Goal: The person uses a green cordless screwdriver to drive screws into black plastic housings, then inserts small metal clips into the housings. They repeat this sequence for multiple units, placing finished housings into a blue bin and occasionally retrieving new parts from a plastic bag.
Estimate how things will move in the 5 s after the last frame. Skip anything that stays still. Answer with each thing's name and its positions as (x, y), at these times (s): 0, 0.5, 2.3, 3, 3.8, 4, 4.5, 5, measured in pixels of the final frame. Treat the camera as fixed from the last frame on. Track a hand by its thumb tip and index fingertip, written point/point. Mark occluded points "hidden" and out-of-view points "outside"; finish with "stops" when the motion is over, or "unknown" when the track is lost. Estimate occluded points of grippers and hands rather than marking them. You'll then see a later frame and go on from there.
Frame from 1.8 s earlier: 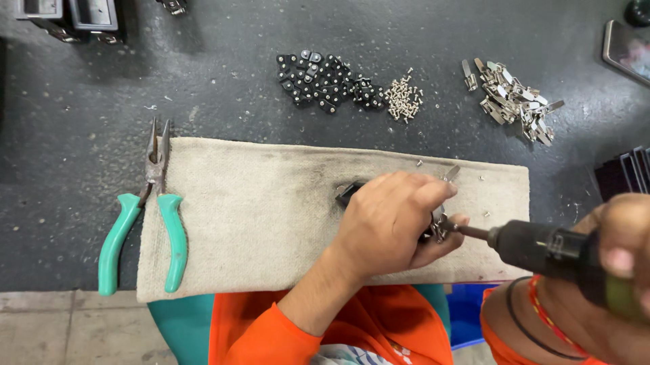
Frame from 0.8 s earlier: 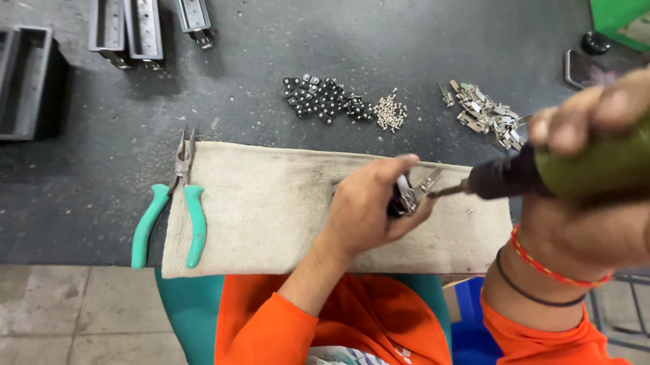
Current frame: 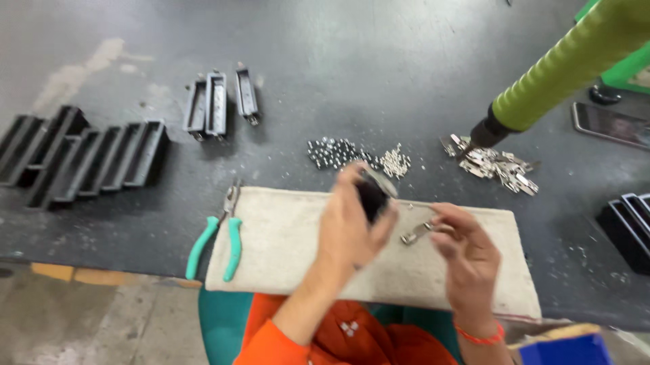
green electric screwdriver: (569, 66) (569, 66) (569, 66) (569, 66) (578, 126) (563, 152) (556, 192) (519, 218)
black plastic housing with clips: (371, 195) (250, 77) (239, 106) stops
black plastic housing: (624, 236) (624, 236) (621, 238) (375, 240) (384, 233) stops
left hand: (389, 207)/(359, 165) (259, 56)/(250, 45) (327, 284)/(289, 222) (378, 291)/(349, 196) (386, 272)/(386, 195) (383, 193)/(381, 168) (366, 180)/(366, 169) (376, 168)/(372, 162)
right hand: (437, 237)/(443, 220) (452, 247)/(456, 243) (616, 254)/(634, 251) (384, 251)/(370, 244) (608, 116)/(585, 92) (573, 129)/(558, 108) (541, 182)/(540, 161) (499, 208)/(507, 192)

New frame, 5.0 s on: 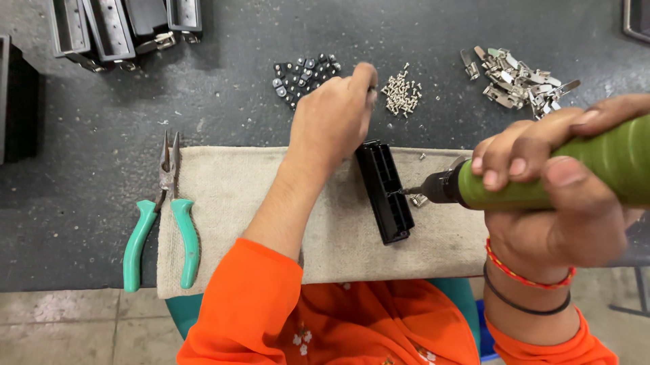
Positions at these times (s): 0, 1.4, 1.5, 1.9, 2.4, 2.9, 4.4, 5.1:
green electric screwdriver: (569, 170) (547, 140) (557, 128) (573, 148) (557, 150) (551, 143) (581, 117) (581, 142)
left hand: (371, 98)/(365, 90) (354, 66)/(351, 58) (359, 69)/(354, 57) (387, 189)/(387, 178) (383, 208)/(391, 191) (387, 206)/(388, 192) (411, 225)/(368, 156) (415, 231)/(371, 164)
right hand: (569, 173)/(582, 147) (508, 142)/(533, 125) (517, 134)/(543, 117) (575, 158)/(594, 145) (544, 151)/(574, 131) (529, 144)/(559, 124) (541, 130)/(560, 115) (548, 150)/(561, 118)

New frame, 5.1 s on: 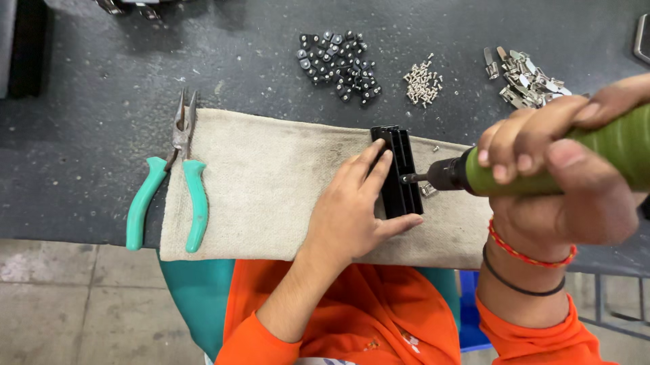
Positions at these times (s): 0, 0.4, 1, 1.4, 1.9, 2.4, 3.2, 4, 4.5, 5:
green electric screwdriver: (584, 154) (577, 148) outside outside outside outside outside outside outside outside
black plastic housing: (397, 173) (399, 174) (375, 194) (363, 187) (408, 179) (415, 182) (424, 184) (411, 183) (409, 187) (414, 188)
small metal clip: hidden hidden (460, 166) (460, 166) (460, 166) (460, 166) (460, 166) (460, 166) (449, 166) (437, 166)
left hand: (418, 222)/(384, 152) (420, 221)/(386, 155) (369, 207)/(360, 179) (388, 185)/(358, 154) (414, 179)/(418, 130) (420, 194)/(426, 153) (426, 202)/(435, 153) (415, 198)/(420, 155) (416, 201)/(420, 158) (427, 195)/(423, 155)
right hand: (569, 155)/(587, 125) (552, 154)/(574, 117) outside outside outside outside outside (621, 198)/(583, 143) (479, 161)/(479, 153) (449, 173)/(444, 156)

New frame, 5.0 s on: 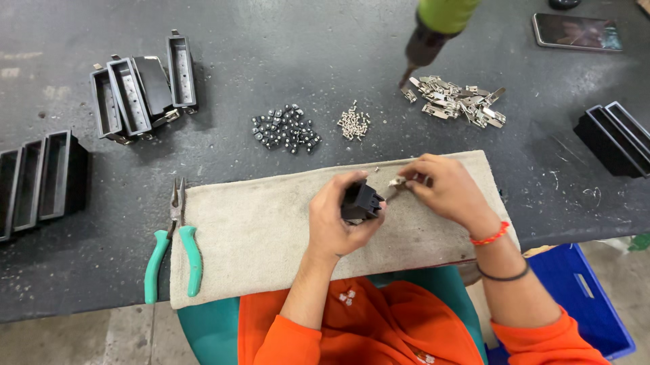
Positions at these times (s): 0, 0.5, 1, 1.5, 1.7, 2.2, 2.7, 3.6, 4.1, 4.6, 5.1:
black plastic housing: (361, 202) (360, 201) (359, 202) (351, 205) (350, 206) (349, 205) (351, 203) (348, 202) (347, 201) (347, 205) (348, 208)
small metal clip: (399, 181) (416, 211) (410, 211) (400, 221) (396, 225) (383, 236) (383, 236) (383, 236) (383, 236) (387, 239) (389, 227)
left hand: (382, 206)/(363, 174) (382, 204)/(362, 173) (383, 205)/(362, 175) (374, 203)/(351, 173) (372, 205)/(350, 173) (371, 202)/(346, 172) (373, 202)/(348, 171) (372, 200)/(347, 170) (372, 199)/(345, 170) (371, 204)/(345, 173) (356, 208)/(349, 176)
right hand: (412, 185)/(403, 172) (438, 204)/(422, 201) (426, 211)/(424, 201) (434, 233)/(419, 225) (390, 242)/(375, 224) (426, 220)/(419, 209) (389, 184)/(383, 176) (451, 190)/(453, 182) (459, 181)/(459, 171) (386, 252)/(387, 234) (401, 248)/(413, 230)

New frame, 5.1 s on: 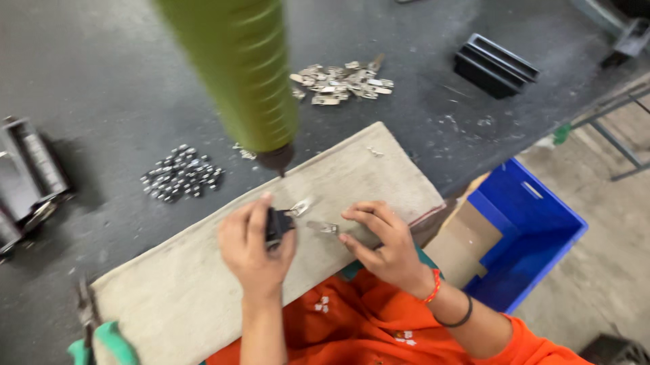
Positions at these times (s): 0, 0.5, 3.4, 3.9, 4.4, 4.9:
black plastic housing: (276, 225) (230, 205) hidden hidden hidden hidden
beige cloth with red stripe: (269, 259) (269, 259) hidden (299, 207) (278, 213) (269, 215)
dark grey table mat: (183, 112) (183, 112) hidden (329, 136) (324, 135) (313, 134)
left hand: (287, 221)/(262, 195) (253, 210)/(210, 179) unknown
right hand: (345, 240)/(348, 218) (396, 256)/(397, 242) unknown

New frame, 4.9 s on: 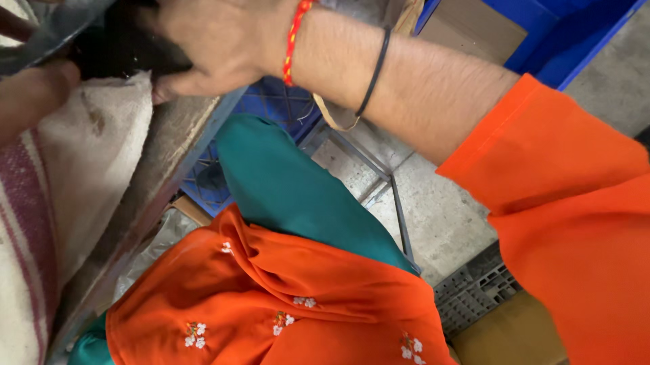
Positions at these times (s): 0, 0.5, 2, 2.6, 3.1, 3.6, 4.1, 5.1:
teal plastic packet: hidden hidden outside (257, 48) (291, 163) (313, 211) (270, 232) hidden
beige cloth with red stripe: (56, 198) (51, 207) (41, 234) outside (27, 241) (27, 241) (27, 241) (1, 238)
dark grey table mat: (56, 30) (86, 26) (154, 16) outside outside outside outside outside
left hand: (84, 79)/(68, 25) (74, 76)/(48, 17) (116, 76)/outside (174, 90)/(127, 24) (253, 167)/(263, 135) (279, 190)/(279, 171) (268, 216)/(250, 197) (106, 136)/(50, 119)
right hand: (164, 95)/(144, 17) (148, 73)/(132, 25) (242, 33)/outside (301, 39)/(282, 30) (343, 169)/(318, 167) (347, 152)/(335, 166) (283, 241)/(280, 230) (263, 56)/(256, 40)

